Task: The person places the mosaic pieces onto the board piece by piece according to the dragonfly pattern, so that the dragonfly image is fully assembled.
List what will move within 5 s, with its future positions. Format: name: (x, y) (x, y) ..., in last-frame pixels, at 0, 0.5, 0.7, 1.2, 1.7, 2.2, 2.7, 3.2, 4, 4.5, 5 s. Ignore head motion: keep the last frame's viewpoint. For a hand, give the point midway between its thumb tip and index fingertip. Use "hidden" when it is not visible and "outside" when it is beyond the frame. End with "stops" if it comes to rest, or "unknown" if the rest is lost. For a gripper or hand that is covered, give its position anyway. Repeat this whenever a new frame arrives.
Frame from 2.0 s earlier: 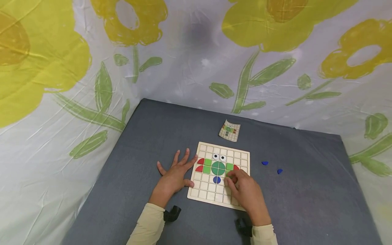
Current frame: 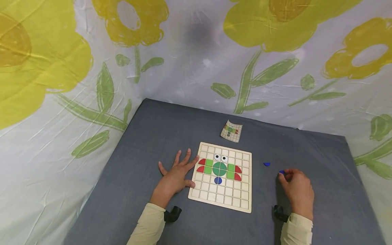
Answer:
blue semicircle mosaic piece: (282, 172) (268, 171) (257, 170) (231, 176) (218, 184) (215, 188) stops
right hand: (276, 173) (263, 171) (252, 171) (227, 178) (214, 185) (212, 188) (211, 188) (210, 188) (231, 176) (253, 167) (263, 165)

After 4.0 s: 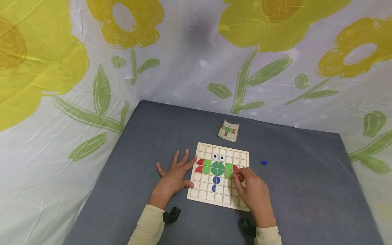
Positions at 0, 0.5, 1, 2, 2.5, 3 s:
blue semicircle mosaic piece: (264, 163) (264, 163) (264, 163) (261, 163) (228, 179) (220, 188)
right hand: (229, 175) (251, 166) (261, 164) (254, 163) (224, 179) (215, 188)

